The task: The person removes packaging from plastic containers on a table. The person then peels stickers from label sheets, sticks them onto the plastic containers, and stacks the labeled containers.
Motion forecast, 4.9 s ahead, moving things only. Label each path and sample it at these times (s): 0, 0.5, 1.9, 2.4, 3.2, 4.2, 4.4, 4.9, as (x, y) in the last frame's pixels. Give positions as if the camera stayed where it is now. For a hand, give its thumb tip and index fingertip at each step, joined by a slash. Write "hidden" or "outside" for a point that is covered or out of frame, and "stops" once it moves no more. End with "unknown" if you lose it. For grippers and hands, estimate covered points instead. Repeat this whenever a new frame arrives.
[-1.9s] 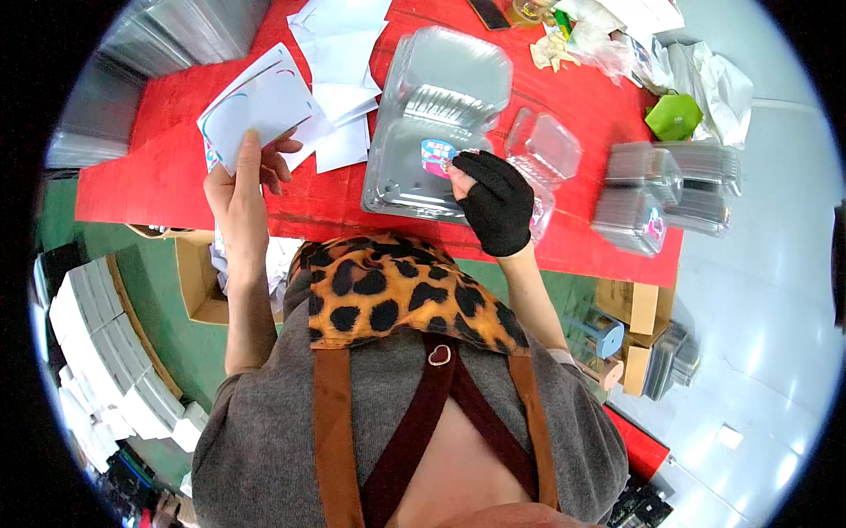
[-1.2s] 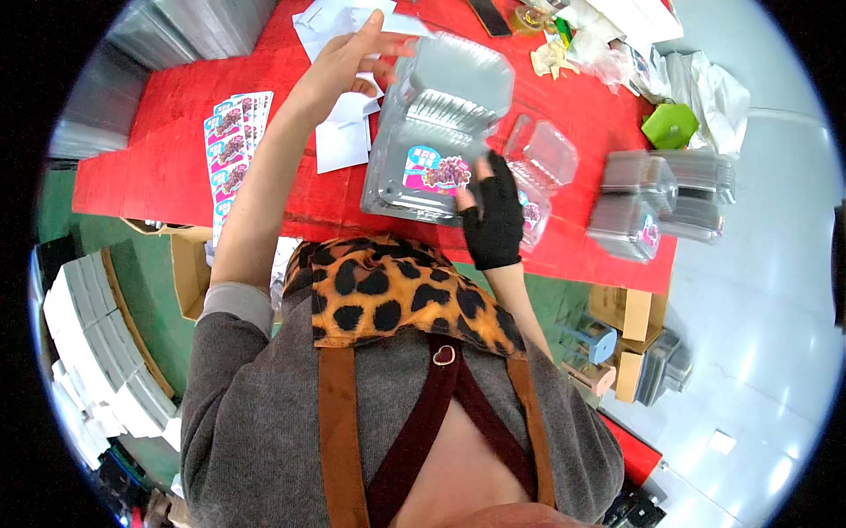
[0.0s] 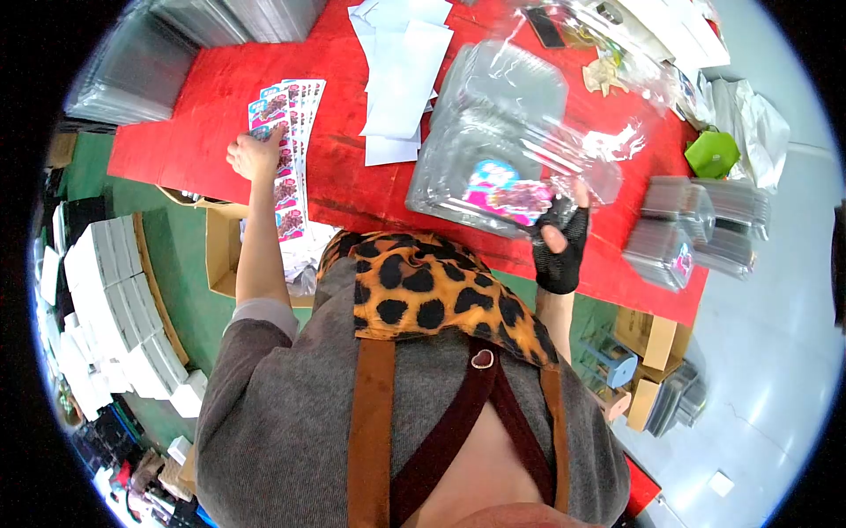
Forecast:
grape label sheet: (278, 161) (289, 159) (472, 215) (458, 224) (388, 73) (385, 173) (403, 167) (402, 152)
clear plastic clamshell container: (542, 139) (579, 202) (586, 185) (586, 185) (586, 185) (586, 185) (586, 185) hidden
clear plastic clamshell container: (486, 132) (486, 132) (486, 132) (486, 132) (486, 132) (497, 143) (499, 140) (611, 174)
pink and blue grape sticker: (508, 193) (573, 229) (584, 216) (584, 216) (584, 216) (584, 216) (584, 216) hidden
pink and blue grape sticker: hidden hidden (445, 209) (464, 196) (480, 174) (500, 149) (490, 159) (589, 206)
left hand: (282, 130)/(247, 136) (280, 118)/(264, 121) (450, 232)/(437, 226) (432, 223)/(427, 212) (364, 78)/(353, 70) (328, 136)/(363, 135) (353, 149)/(375, 149) (371, 159)/(380, 147)
right hand: (554, 226)/(576, 180) (604, 242)/(598, 238) (469, 230)/(469, 207) (512, 204)/(510, 193) (480, 204)/(483, 186) (575, 199)/(546, 189) (549, 192)/(527, 172) (621, 228)/(621, 207)

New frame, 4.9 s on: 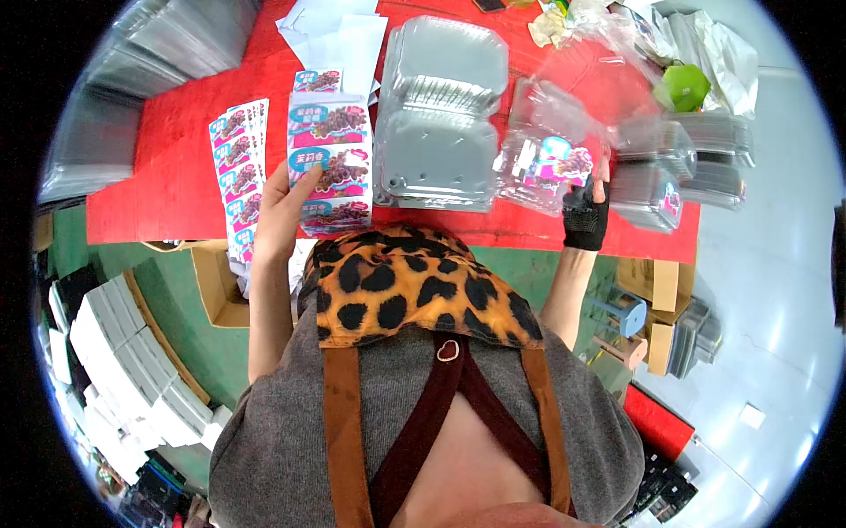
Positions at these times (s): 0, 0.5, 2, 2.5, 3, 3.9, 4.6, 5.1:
grape label sheet: (329, 158) (385, 151) (324, 171) (321, 162) (316, 160) (309, 148) (383, 161) (404, 177)
clear plastic clamshell container: (575, 125) (546, 149) (541, 147) (541, 147) (541, 147) hidden hidden hidden
clear plastic clamshell container: (442, 114) (442, 114) (442, 114) (438, 115) (437, 115) (570, 121) (545, 149) (545, 153)
pink and blue grape sticker: (559, 162) (543, 180) (540, 179) (540, 179) (540, 179) hidden hidden hidden
pink and blue grape sticker: (328, 123) (390, 120) (431, 151) (437, 154) (437, 154) (547, 152) (541, 182) (550, 193)
pink and blue grape sticker: (328, 169) (381, 181) (315, 141) (302, 120) (298, 114) (287, 105) (380, 124) (404, 167)
pink and blue grape sticker: (333, 213) (372, 222) (329, 193) (323, 158) (316, 155) (299, 132) (385, 174) hidden
pink and blue grape sticker: hidden hidden (346, 232) (342, 205) (334, 205) (329, 184) (382, 217) hidden
left hand: (315, 169)/(322, 154) (366, 181)/(375, 165) (295, 146)/(307, 147) (299, 146)/(305, 134) (289, 146)/(295, 133) (300, 153)/(297, 133) (371, 182)/(378, 161) (402, 211)/(397, 205)
right hand: (595, 179)/(591, 157) (572, 174)/(584, 167) (424, 198)/(421, 168) (493, 187)/(499, 174) (508, 179)/(499, 175) (586, 178)/(586, 147) (562, 160)/(572, 150) (426, 208)/(423, 183)

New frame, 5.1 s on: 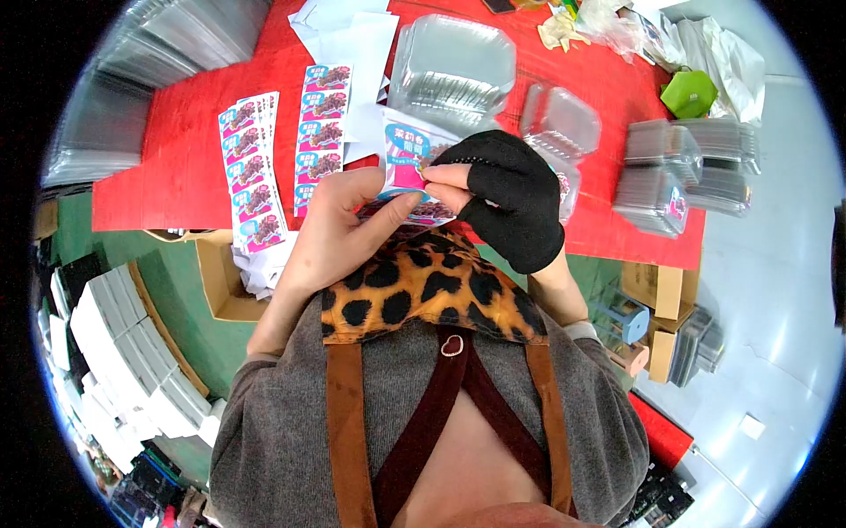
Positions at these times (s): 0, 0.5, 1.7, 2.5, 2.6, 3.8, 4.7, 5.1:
grape label sheet: (416, 165) (379, 169) (401, 160) (392, 133) (396, 131) (340, 158) (320, 140) (328, 143)
pink and blue grape sticker: (416, 156) (405, 175) (418, 157) (423, 129) (427, 128) (418, 168) (419, 165) (428, 147)
left hand: (413, 199)/(408, 194) (413, 208)/(389, 214) (377, 157)/(400, 165) (366, 171)/(387, 166) (366, 172)/(386, 164) (408, 213)/(396, 177) (408, 209)/(412, 185) (410, 213)/(415, 191)
right hand: (438, 196)/(435, 171) (438, 204)/(434, 185) (445, 195)/(438, 184) (439, 198)/(425, 173) (441, 195)/(427, 171) (431, 215)/(437, 183) stops

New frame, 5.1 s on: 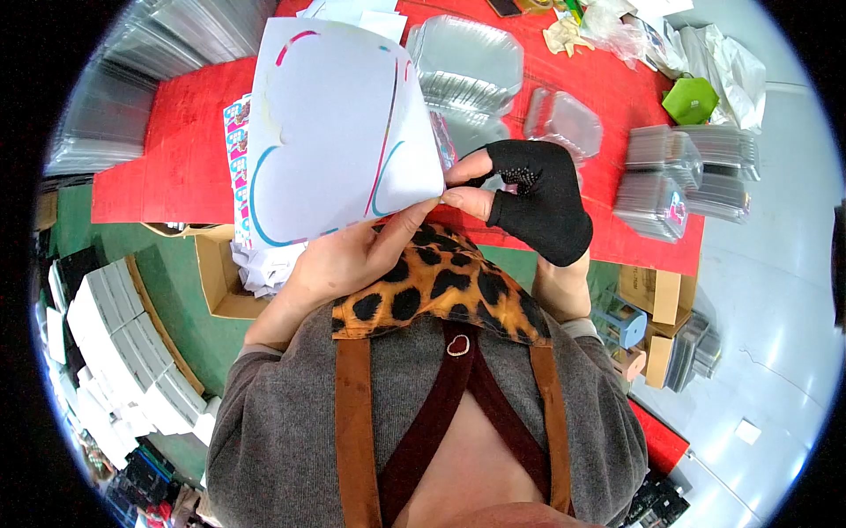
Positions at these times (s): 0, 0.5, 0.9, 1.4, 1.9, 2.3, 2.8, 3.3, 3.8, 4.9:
grape label sheet: (344, 135) (354, 125) (409, 133) (401, 119) (422, 154) (423, 179) (306, 136) (323, 140) (335, 142) (323, 110)
pink and blue grape sticker: (443, 143) (442, 136) (442, 131) (451, 133) (428, 131) (457, 126) (456, 141) (443, 147) (456, 147) (456, 144)
pink and blue grape sticker: hidden hidden hidden hidden (434, 186) (447, 205) (297, 134) (317, 138) (327, 130) (302, 93)
pink and blue grape sticker: hidden hidden hidden hidden (426, 226) (387, 197) (348, 170) (356, 183) (353, 177) (338, 131)
left hand: (423, 208)/(429, 186) (420, 222)/(430, 187) (390, 158)/(402, 142) (408, 164)/(405, 171) (398, 167)/(395, 183) (408, 188)/(393, 195) (245, 140)/(262, 131) (265, 132)/(282, 127) (279, 124)/(293, 118) (293, 126)/(293, 108)
right hand: (449, 206)/(451, 180) (463, 193)/(460, 189) (458, 156)/(447, 163) (478, 134)/(454, 151) (458, 180)/(460, 136) (482, 150)/(478, 140) (470, 168)/(463, 150) (445, 180)/(441, 156) (466, 172)/(488, 136) (496, 172)/(506, 131)

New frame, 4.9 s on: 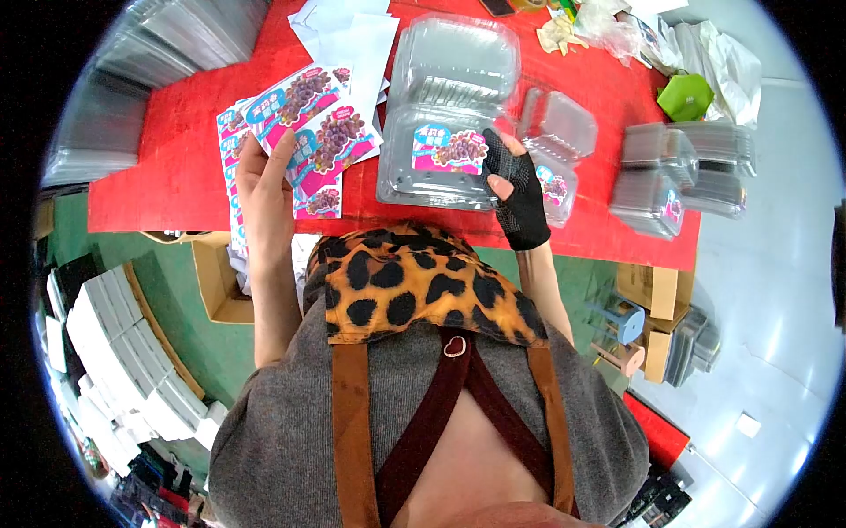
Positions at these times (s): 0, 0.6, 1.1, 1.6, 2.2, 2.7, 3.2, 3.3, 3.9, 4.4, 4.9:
grape label sheet: (315, 119) (349, 116) (416, 147) (398, 186) (324, 130) (335, 141) (316, 107) (322, 103) (336, 99) (336, 100) (334, 107)
clear plastic clamshell container: (451, 114) (555, 156) (561, 159) (561, 159) (561, 159) (561, 159) (561, 159) (561, 159) (561, 159) (561, 159) hidden
clear plastic clamshell container: hidden (457, 116) (457, 116) (457, 116) (457, 116) (457, 116) (450, 116) (448, 116) (452, 116) (447, 104) (559, 159)
pink and blue grape sticker: (449, 149) (558, 184) (554, 189) (554, 189) (554, 189) (554, 189) (554, 189) (554, 189) (554, 189) (554, 189) hidden
pink and blue grape sticker: (293, 102) (343, 90) (424, 139) (420, 199) (488, 152) (441, 152) (448, 155) (448, 155) (461, 122) (439, 155) (558, 191)
pink and blue grape sticker: (330, 140) (355, 144) (423, 196) (429, 227) (328, 161) (337, 156) (322, 115) (330, 109) (344, 105) stops
left hand: (285, 136)/(285, 118) (339, 137)/(341, 118) (409, 192)/(414, 177) (413, 220)/(404, 216) (317, 155)/(324, 147) (323, 149)/(329, 149) (310, 140)/(319, 156) (319, 142)/(328, 152) (324, 146)/(326, 168) (318, 143)/(329, 155) (325, 142)/(340, 152)
right hand: (490, 177)/(500, 134) (594, 197)/(585, 191) (523, 175)/(537, 146) (444, 220)/(438, 190) (493, 152)/(495, 140) (436, 189)/(439, 169) (485, 187)/(503, 159) (497, 185)/(509, 166) (550, 163)/(515, 155) (487, 183)/(499, 143) (594, 203)/(586, 199)

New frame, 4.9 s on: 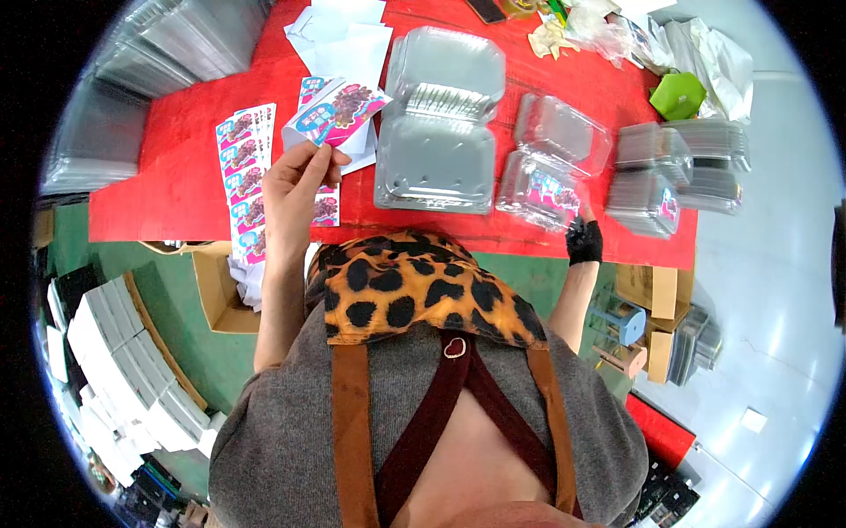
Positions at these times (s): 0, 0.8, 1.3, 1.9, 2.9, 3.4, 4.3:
grape label sheet: (333, 116) (394, 145) (408, 146) (387, 158) (375, 145) (291, 132) (389, 9)
pink and blue grape sticker: (340, 112) (409, 151) (429, 159) (414, 162) (514, 136) (438, 151) (446, 157)
left hand: (324, 150)/(339, 159) (384, 177)/(387, 178) (420, 188)/(419, 188) (415, 198)/(417, 192) (369, 184)/(370, 189) (293, 155)/(311, 160) (374, 8)/(392, 11)
right hand: (590, 205)/(581, 201) (582, 197)/(583, 196) (446, 204)/(449, 186) (437, 203)/(443, 188) (503, 166)/(502, 157) (451, 175)/(447, 160) (500, 181)/(499, 176)

